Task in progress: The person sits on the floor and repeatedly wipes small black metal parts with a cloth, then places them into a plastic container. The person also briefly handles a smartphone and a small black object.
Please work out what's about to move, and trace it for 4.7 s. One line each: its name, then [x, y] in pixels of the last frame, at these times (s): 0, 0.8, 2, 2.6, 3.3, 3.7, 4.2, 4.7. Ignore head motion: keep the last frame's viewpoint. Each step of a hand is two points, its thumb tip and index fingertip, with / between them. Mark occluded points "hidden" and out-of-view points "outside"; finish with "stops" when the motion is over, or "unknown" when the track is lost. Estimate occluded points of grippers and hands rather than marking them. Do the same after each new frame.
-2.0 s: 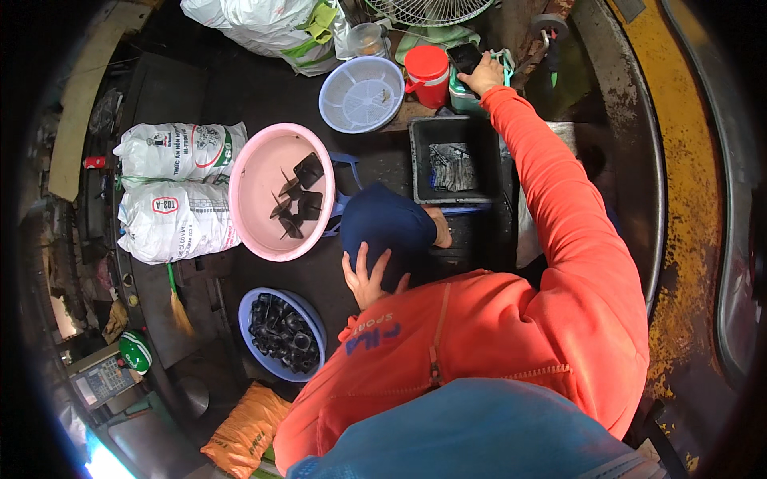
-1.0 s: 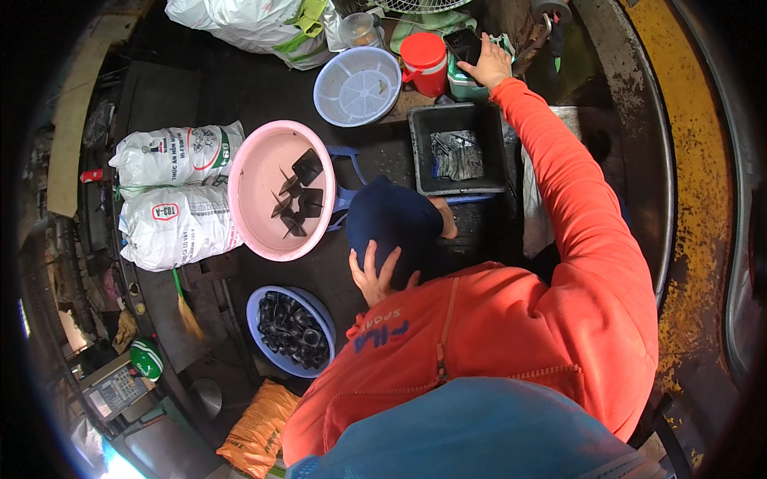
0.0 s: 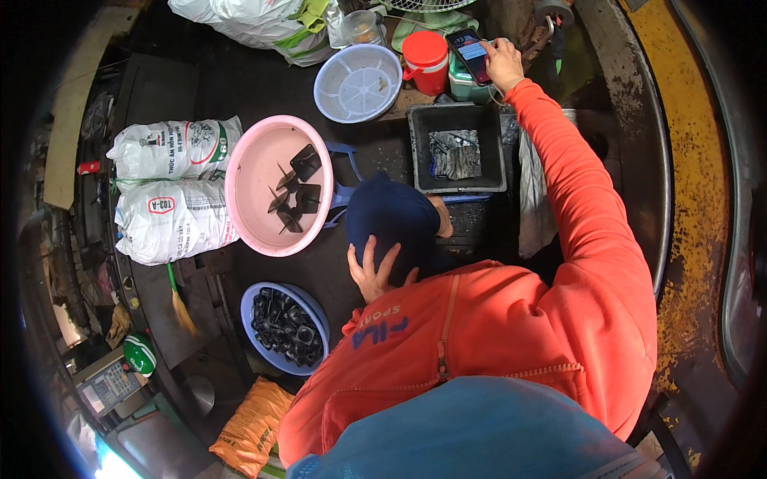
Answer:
right hand: [488, 58]/[481, 43] [489, 58]/[481, 53] [491, 60]/[482, 49] [510, 83]/[501, 74] [497, 70]/[487, 54] [475, 48]/[466, 36] [482, 48]/[472, 37] [479, 51]/[467, 45]

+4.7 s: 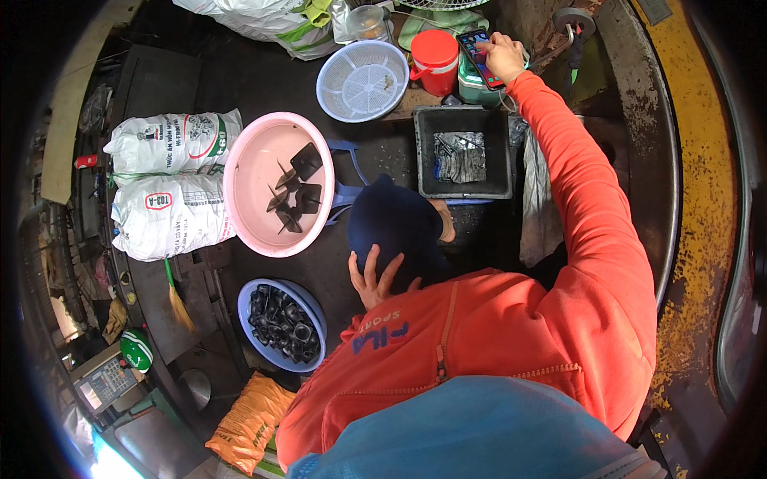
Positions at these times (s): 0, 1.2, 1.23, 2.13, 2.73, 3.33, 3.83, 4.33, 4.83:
right hand: [490, 52]/[477, 46] [499, 49]/[483, 36] [500, 50]/[482, 38] [491, 44]/[476, 31] [529, 79]/[513, 66] [519, 89]/[504, 76] [493, 61]/[498, 40] [471, 63]/[500, 37] [468, 63]/[497, 28]

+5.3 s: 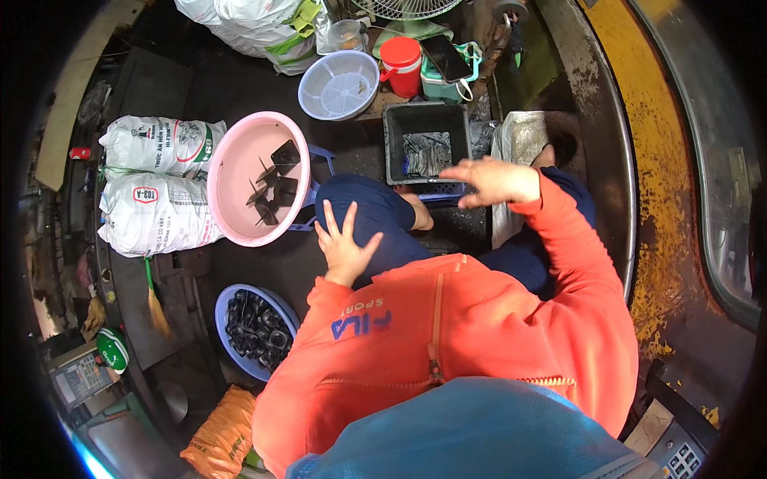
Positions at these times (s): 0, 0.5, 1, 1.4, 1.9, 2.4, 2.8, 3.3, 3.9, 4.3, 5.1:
left hand: [379, 236]/[354, 202] [359, 188]/[335, 178] [436, 255]/[419, 238] [409, 244]/[400, 232] [388, 269]/[399, 253] [399, 255]/[400, 239] [422, 262]/[425, 238] [418, 237]/[404, 227] [419, 235]/[414, 223] [422, 231]/[418, 227] [416, 229]/[416, 221]
right hand: [463, 203]/[441, 168] [490, 186]/[481, 151] [493, 181]/[485, 150] [487, 191]/[478, 160] [489, 189]/[478, 159] [489, 186]/[478, 158] [489, 184]/[476, 158] [487, 188]/[475, 160] [484, 197]/[474, 168] [484, 204]/[474, 172] [482, 207]/[472, 177]

